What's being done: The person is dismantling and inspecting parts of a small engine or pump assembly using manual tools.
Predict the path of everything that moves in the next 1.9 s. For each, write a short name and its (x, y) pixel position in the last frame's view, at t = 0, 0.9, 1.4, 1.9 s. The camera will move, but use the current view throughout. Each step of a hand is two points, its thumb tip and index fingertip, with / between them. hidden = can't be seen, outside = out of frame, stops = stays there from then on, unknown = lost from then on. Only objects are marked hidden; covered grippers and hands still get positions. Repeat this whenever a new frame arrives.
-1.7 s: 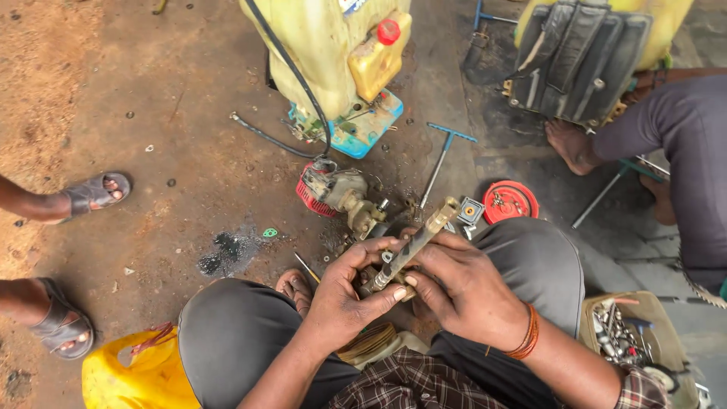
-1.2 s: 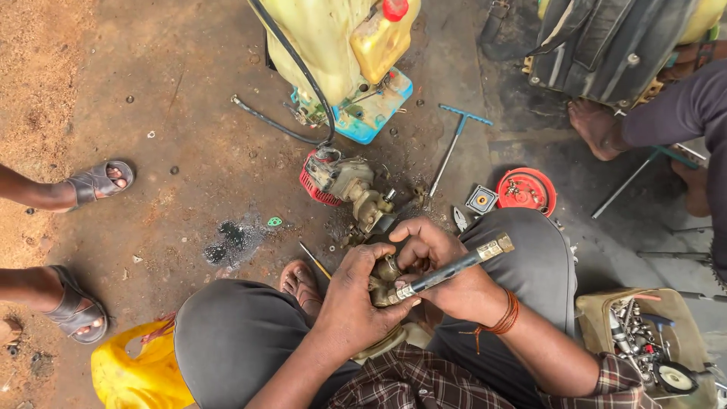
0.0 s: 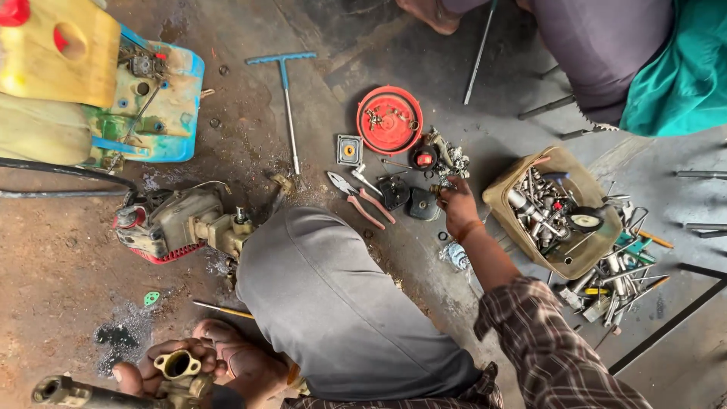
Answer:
brass pump body with short black hose: hidden (220, 383) (236, 383) hidden
right hand: (444, 191)/(445, 176) (402, 202)/(405, 181) unknown

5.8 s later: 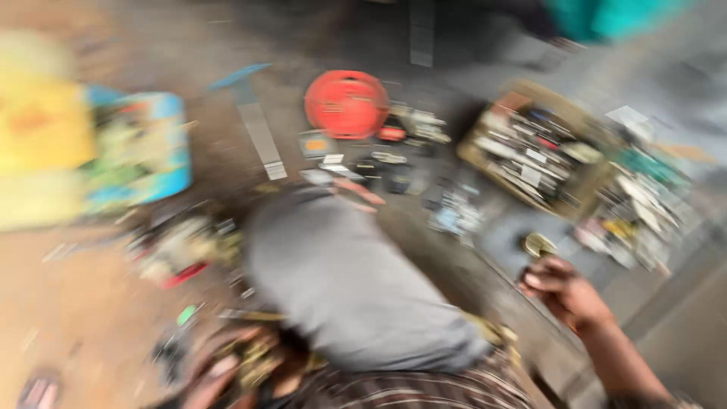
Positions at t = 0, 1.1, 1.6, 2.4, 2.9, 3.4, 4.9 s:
brass pump body with short black hose: (244, 361) outside outside outside outside outside outside
thin red-handled screwdriver: hidden outside (273, 403) (274, 376) (335, 348) (312, 377) outside
left hand: outside/(286, 382) outside outside outside (265, 390)/(271, 389) (263, 407)/(270, 392) outside
right hand: (533, 276)/(537, 268) outside outside outside (281, 404)/(296, 385) outside outside

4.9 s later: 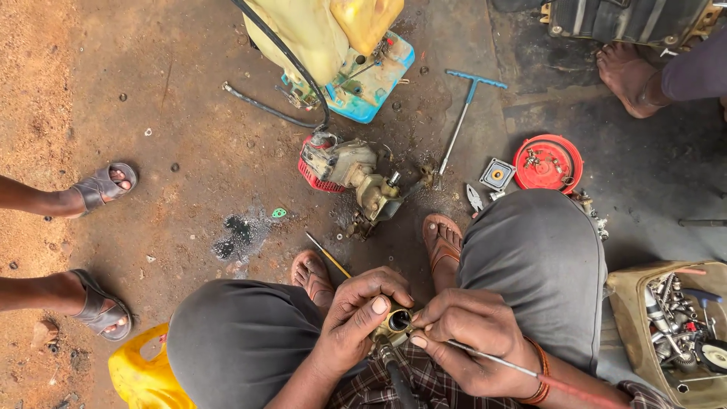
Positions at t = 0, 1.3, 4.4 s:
brass pump body with short black hose: (392, 329) (396, 325) (357, 295)
thin red-handled screwdriver: (528, 373) (470, 268) (605, 349)
left hand: (383, 303)/(406, 305) (418, 358)/(415, 306) (351, 304)/(360, 309)
right hand: (416, 339)/(442, 339) (443, 300)/(448, 297) (553, 279)/(556, 276)

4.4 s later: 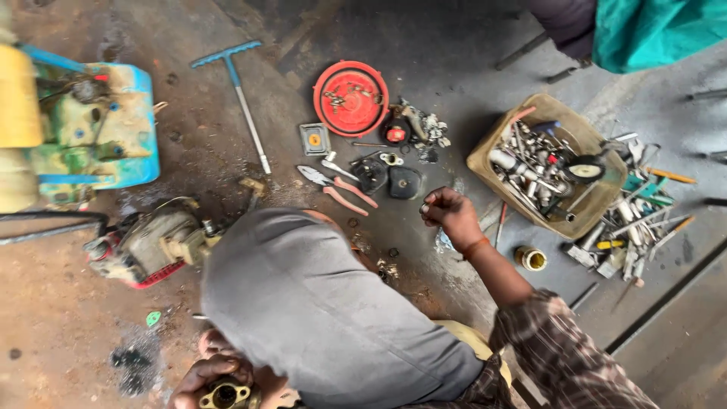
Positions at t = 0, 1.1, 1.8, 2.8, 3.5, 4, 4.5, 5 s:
brass pump body with short black hose: (225, 395) outside hidden (225, 406) (226, 399) (226, 395) (242, 391) outside
small black rubber seal ring: hidden (431, 245) (431, 245) (431, 245) (436, 200) (413, 235) (368, 304) outside
left hand: outside/(241, 402) (236, 392)/(245, 383) (268, 372)/(257, 369) (191, 396)/(189, 363) unknown
right hand: (426, 209)/(428, 204) outside outside (325, 381)/(305, 319) (434, 207)/(438, 194) (438, 211)/(439, 202) (366, 231)/(361, 225) outside

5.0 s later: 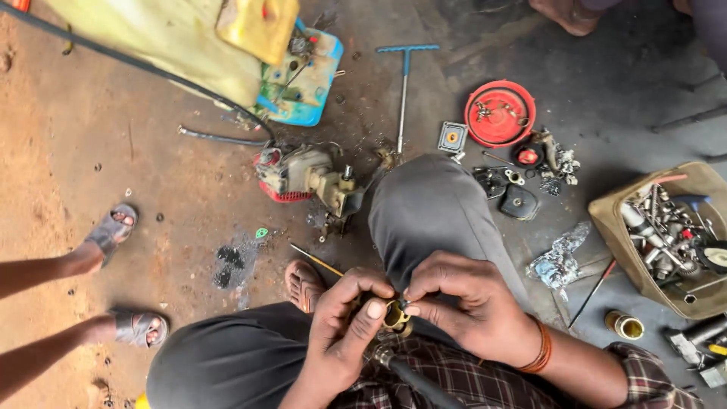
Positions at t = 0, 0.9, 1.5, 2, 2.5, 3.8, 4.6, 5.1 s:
brass pump body with short black hose: (391, 322) (374, 330) (376, 317) (385, 288) (392, 292) hidden hidden (385, 290)
left hand: (380, 303)/(388, 297) (372, 302)/(379, 299) (384, 304)/(375, 296) (380, 305)/(371, 283) (388, 301)/(380, 282) unknown
right hand: (412, 314)/(414, 300) (391, 327)/(396, 318) (408, 307)/(404, 298) (419, 283)/(427, 281) (420, 275)/(420, 266) (627, 333)/(649, 326) (625, 337)/(625, 325) (617, 293)/(629, 284)

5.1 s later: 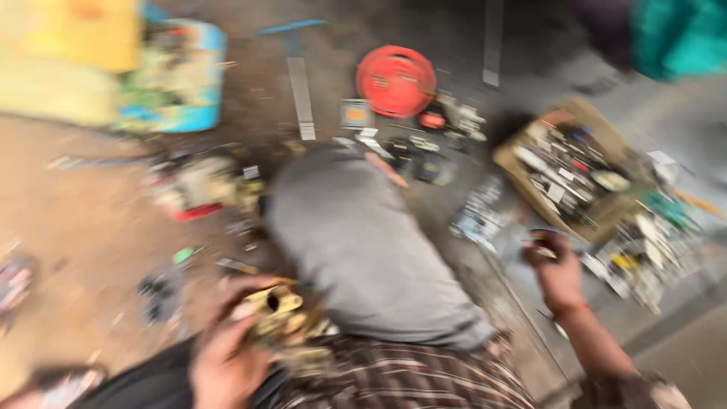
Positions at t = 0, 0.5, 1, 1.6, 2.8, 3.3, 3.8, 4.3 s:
brass pump body with short black hose: (278, 312) (216, 402) outside (223, 394) (250, 398) (248, 393) (244, 392) (241, 395)
left hand: (242, 313)/(260, 290) outside/(211, 372) outside/(187, 396) (189, 383)/(205, 355) (207, 331)/(260, 369) (193, 336)/(246, 364) (189, 345)/(235, 363) (202, 351)/(247, 356)
right hand: (521, 247)/(530, 235) outside/(227, 382) (290, 352)/(241, 377) (295, 384)/(259, 363) (328, 382)/(265, 403) (321, 369)/(271, 388) (301, 384)/(266, 366) (304, 357)/(238, 374)

